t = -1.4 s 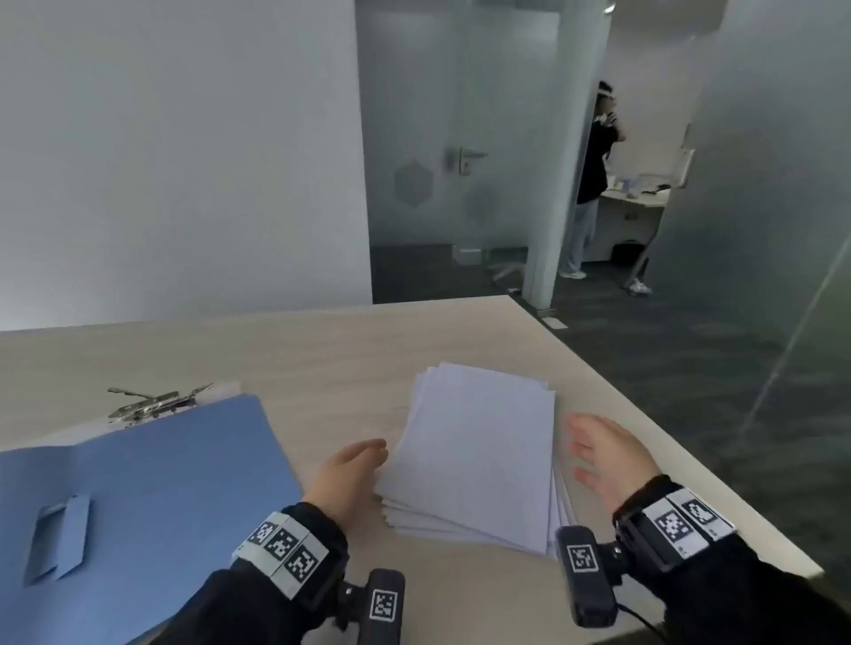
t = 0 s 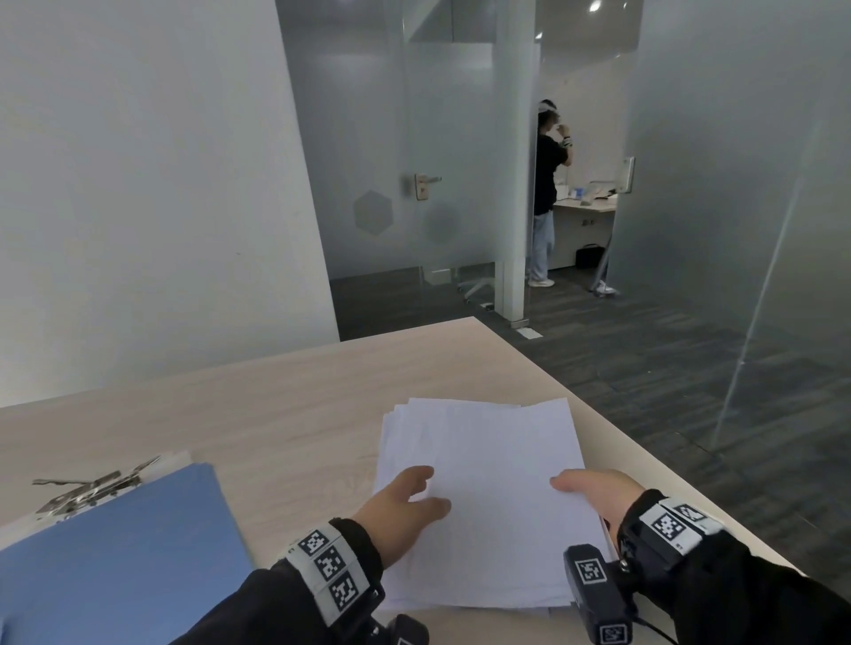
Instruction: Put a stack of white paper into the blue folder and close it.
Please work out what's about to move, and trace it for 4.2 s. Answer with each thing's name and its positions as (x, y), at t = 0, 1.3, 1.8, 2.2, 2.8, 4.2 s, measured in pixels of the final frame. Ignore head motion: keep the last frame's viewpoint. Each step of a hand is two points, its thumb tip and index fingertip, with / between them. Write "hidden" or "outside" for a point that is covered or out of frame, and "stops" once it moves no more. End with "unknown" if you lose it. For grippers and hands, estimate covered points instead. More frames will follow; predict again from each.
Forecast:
stack of white paper: (485, 495) (488, 431) (242, 542) (153, 576) (111, 604) hidden
blue folder: (120, 565) (120, 565) (120, 565) (120, 565) outside (131, 579)
left hand: (449, 502)/(434, 465) (399, 448)/(418, 435) (105, 588)/(134, 573) outside outside outside
right hand: (552, 487)/(551, 494) (534, 458)/(522, 448) (315, 538)/(299, 536) (209, 571)/(197, 576) (146, 617)/(175, 596) (228, 553)/(228, 533)

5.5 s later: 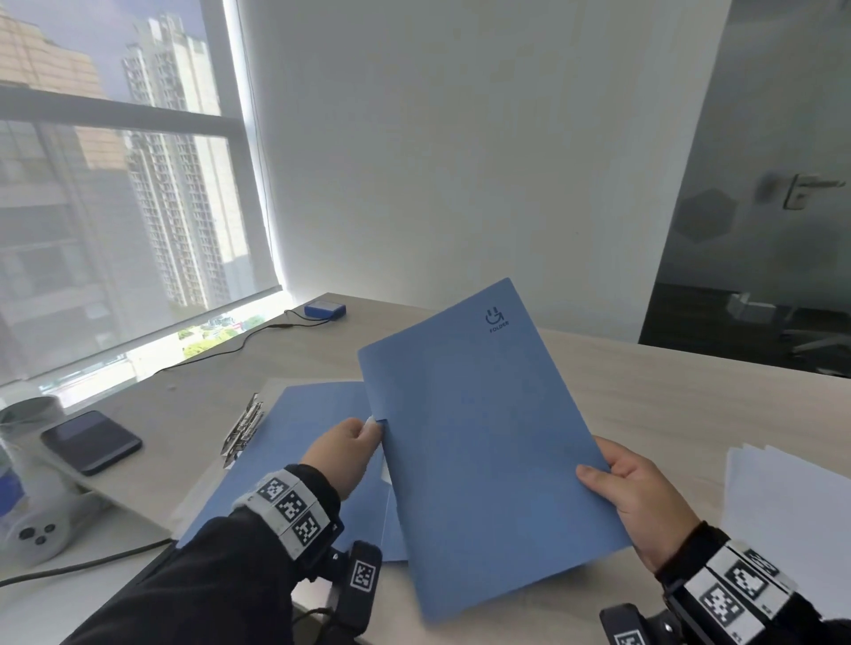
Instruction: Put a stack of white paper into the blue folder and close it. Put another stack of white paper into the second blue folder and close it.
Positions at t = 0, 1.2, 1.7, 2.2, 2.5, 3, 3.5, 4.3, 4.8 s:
blue folder: (489, 450) (491, 457) (489, 461) (619, 419) (640, 416) stops
stack of white paper: (791, 519) (791, 519) (791, 519) (791, 519) (791, 519) (791, 519) (791, 519) outside outside
left hand: (379, 417)/(368, 448) (398, 444)/(404, 454) (420, 445)/(420, 434) (447, 461)/(458, 467) (505, 487)/(512, 495) (710, 541)/(738, 537) (832, 589)/(786, 530) (846, 598)/(801, 541) (804, 551)/(781, 514)
right hand: (579, 471)/(553, 446) (583, 475)/(557, 447) (604, 506)/(582, 487) (697, 464)/(683, 446) (723, 459)/(716, 454) outside outside outside outside

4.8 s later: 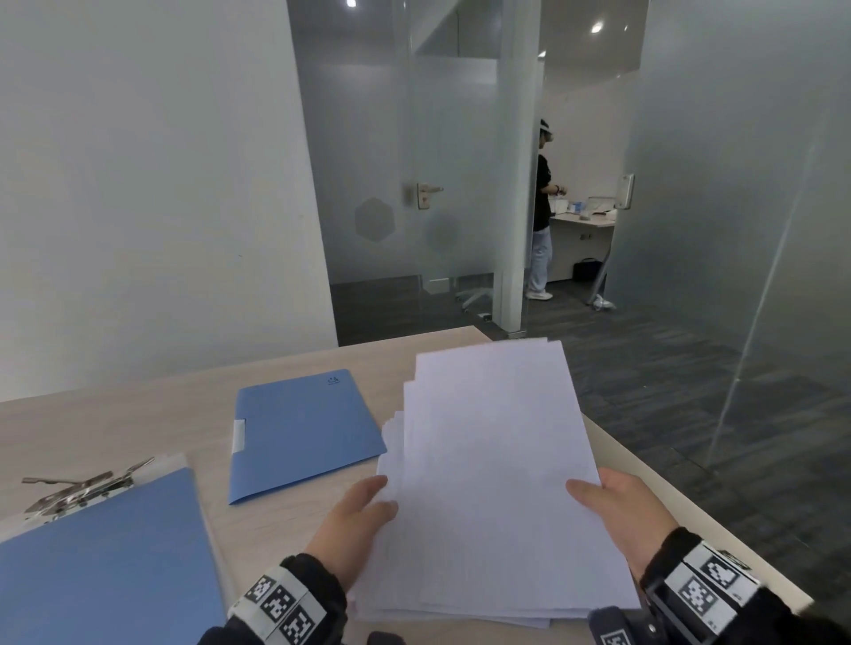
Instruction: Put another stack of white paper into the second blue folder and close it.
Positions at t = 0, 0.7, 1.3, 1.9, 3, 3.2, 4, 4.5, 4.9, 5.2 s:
stack of white paper: (503, 481) (499, 436) (518, 452) (528, 475) outside outside outside outside outside outside
blue folder: (113, 569) (113, 569) (113, 569) (113, 569) (113, 569) (113, 569) outside outside (91, 598) (83, 619)
left hand: (399, 503)/(392, 475) (406, 455)/(418, 433) (425, 478)/(437, 453) (432, 482)/(439, 456) outside outside outside outside outside outside
right hand: (570, 484)/(557, 486) (558, 470)/(545, 458) (561, 464)/(545, 460) (636, 418)/(552, 421) (199, 573)/(188, 576) (153, 603)/(137, 607) (158, 616)/(146, 620) (152, 619)/(142, 619) (170, 601)/(159, 612) (174, 588)/(158, 609)

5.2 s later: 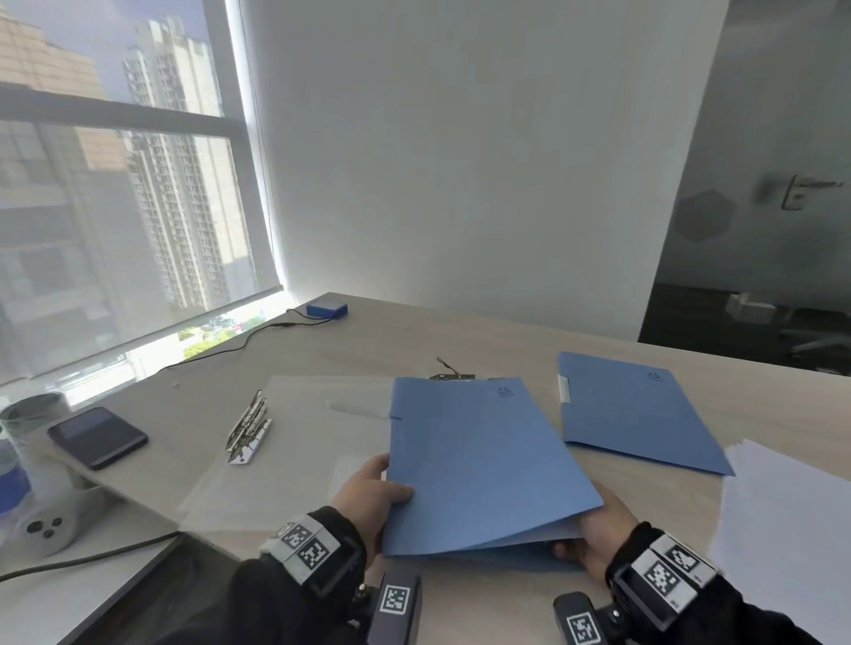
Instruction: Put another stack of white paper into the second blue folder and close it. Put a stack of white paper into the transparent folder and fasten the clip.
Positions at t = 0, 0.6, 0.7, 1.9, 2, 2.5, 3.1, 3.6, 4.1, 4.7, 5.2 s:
blue folder: (481, 465) (472, 418) (476, 428) (463, 449) (473, 459) (626, 422) (628, 408) stops
stack of white paper: (787, 525) (787, 525) (787, 525) (787, 525) (787, 525) (787, 525) (787, 525) (787, 525) (787, 525) outside outside
left hand: (410, 498)/(413, 462) (402, 465)/(401, 422) (401, 467)/(403, 440) (384, 417)/(388, 424) (395, 418)/(398, 424) (504, 433)/(507, 432) (609, 474)/(618, 483) (744, 533)/(735, 503) (805, 582)/(805, 545) (809, 571)/(789, 522) (840, 447)/outside
right hand: (552, 483)/(543, 490) (540, 471)/(525, 448) (547, 468)/(530, 441) (543, 486)/(523, 458) (553, 488)/(533, 462) (730, 481)/(716, 464) (766, 453)/(764, 449) outside outside outside outside

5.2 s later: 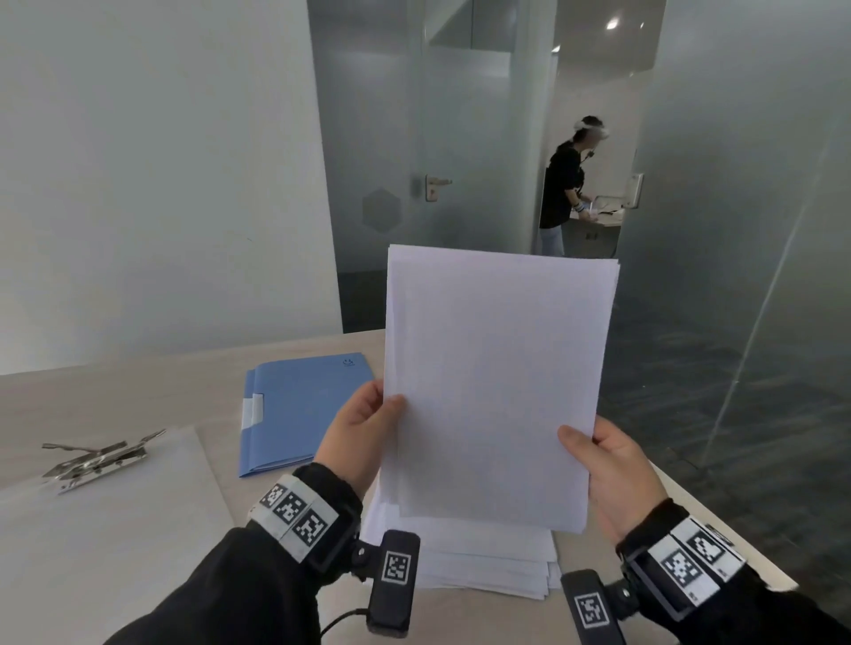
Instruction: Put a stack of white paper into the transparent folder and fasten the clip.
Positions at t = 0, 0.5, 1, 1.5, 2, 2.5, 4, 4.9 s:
stack of white paper: (495, 388) (505, 431) (325, 439) (138, 495) outside outside outside outside
transparent folder with metal clips: (106, 539) (106, 539) (106, 539) (106, 539) (106, 539) (37, 556) (151, 508) (177, 496)
left hand: (399, 396)/(413, 395) (422, 445)/(442, 441) (213, 477)/(240, 482) outside outside outside outside outside
right hand: (561, 432)/(549, 419) (543, 464)/(533, 456) (388, 480)/(369, 477) (188, 523)/(172, 522) outside outside outside outside

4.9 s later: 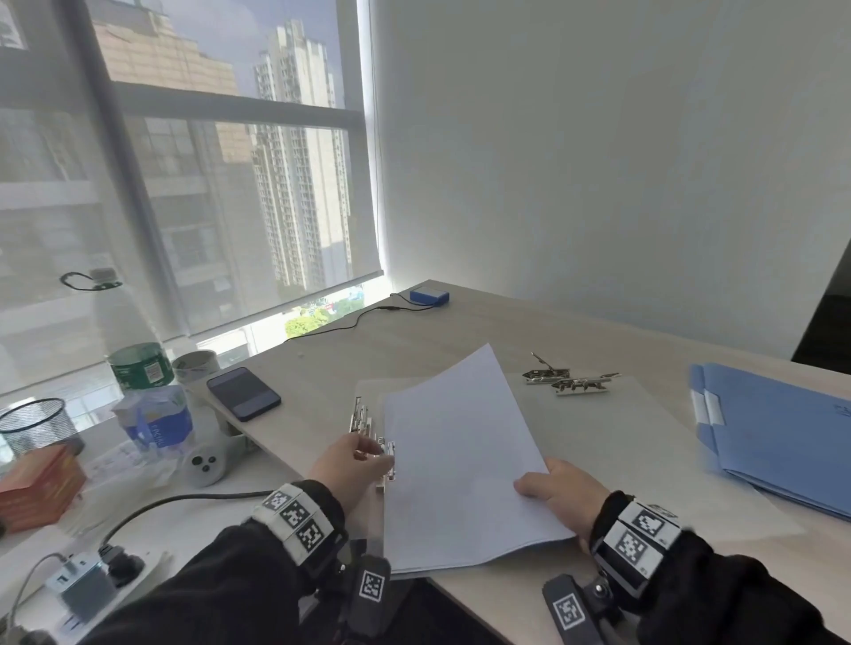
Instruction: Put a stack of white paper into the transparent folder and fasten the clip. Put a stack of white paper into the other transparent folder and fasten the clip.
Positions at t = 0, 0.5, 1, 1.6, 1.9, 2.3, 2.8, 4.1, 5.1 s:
transparent folder with metal clips: (585, 439) (527, 441) stops
stack of white paper: outside outside outside outside outside outside outside outside (818, 534)
left hand: (392, 457)/(383, 452) (630, 520)/(633, 529) outside outside outside outside outside outside (639, 462)/(633, 460)
right hand: (514, 486)/(505, 481) (705, 506)/(687, 507) outside outside outside outside outside outside outside

